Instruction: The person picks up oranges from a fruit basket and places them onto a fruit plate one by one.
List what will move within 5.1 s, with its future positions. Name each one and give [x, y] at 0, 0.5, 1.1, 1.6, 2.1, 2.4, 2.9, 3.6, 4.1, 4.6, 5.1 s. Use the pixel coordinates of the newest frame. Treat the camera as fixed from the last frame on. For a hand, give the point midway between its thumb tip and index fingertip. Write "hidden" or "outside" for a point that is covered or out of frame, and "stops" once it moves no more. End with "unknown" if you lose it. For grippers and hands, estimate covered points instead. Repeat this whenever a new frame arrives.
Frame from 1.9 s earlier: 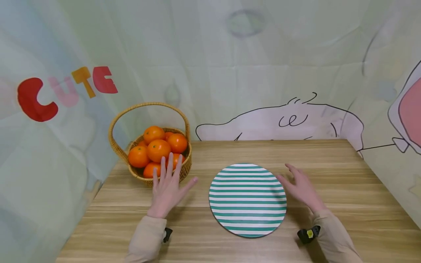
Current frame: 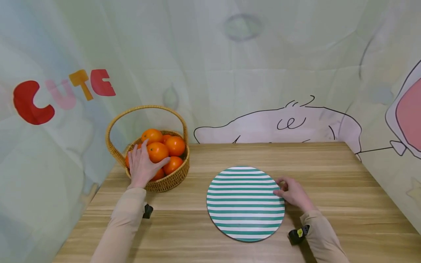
orange: [157, 153] [157, 152] [166, 153] [184, 158] [203, 166] [212, 168] [222, 172] [227, 176] [229, 175] stops
left hand: [152, 148] [152, 148] [162, 150] [179, 156] [199, 162] [207, 165] [217, 169] [222, 173] [223, 172] stops

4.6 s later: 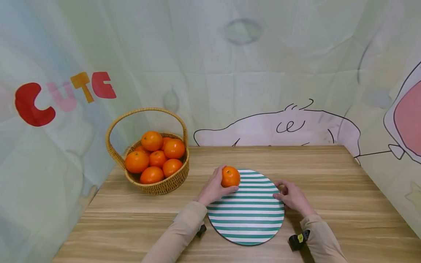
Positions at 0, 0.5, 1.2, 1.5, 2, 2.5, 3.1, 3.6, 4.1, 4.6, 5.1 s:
left hand: [224, 175] [225, 174] [224, 175] [224, 175] [213, 167] [189, 151] [177, 145] [173, 141] stops

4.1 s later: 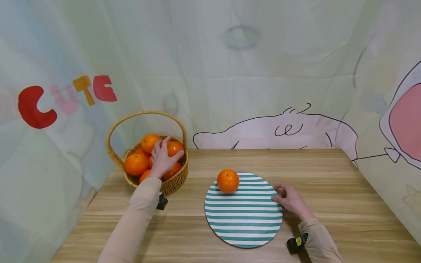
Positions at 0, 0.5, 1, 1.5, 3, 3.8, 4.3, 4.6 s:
orange: [174, 150] [174, 150] [174, 150] [175, 150] [181, 151] [195, 163] [203, 172] [207, 176]
left hand: [170, 143] [169, 145] [171, 144] [171, 145] [176, 148] [192, 160] [199, 170] [203, 173]

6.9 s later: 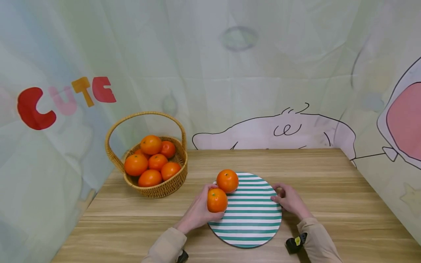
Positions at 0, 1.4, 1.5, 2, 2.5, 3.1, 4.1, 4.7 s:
left hand: [214, 198] [213, 195] [213, 195] [214, 195] [213, 195] [212, 193] [187, 176] [155, 166]

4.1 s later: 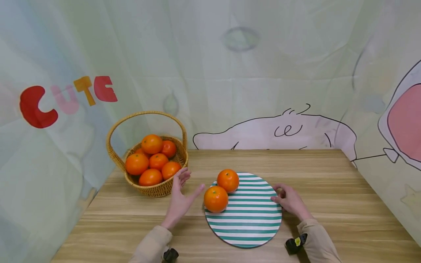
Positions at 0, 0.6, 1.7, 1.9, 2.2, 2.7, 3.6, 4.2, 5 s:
orange: [137, 164] [137, 164] [137, 164] [139, 162] [138, 160] [138, 160] [139, 160] [141, 160] [159, 158]
left hand: [187, 176] [156, 166] [138, 158] [138, 158] [137, 157] [138, 157] [139, 156] [141, 154] [158, 153]

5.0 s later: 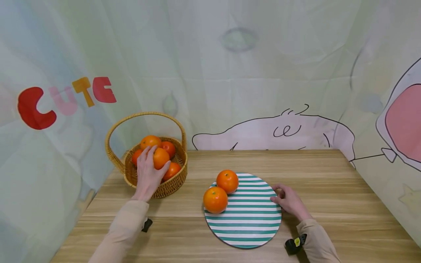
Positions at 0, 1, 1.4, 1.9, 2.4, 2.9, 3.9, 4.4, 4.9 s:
orange: [159, 159] [195, 167] [206, 170] [218, 174] [227, 178] [234, 184] [241, 194] [241, 196] [241, 198]
left hand: [157, 153] [192, 163] [203, 165] [215, 170] [224, 174] [230, 180] [238, 191] [238, 193] [238, 196]

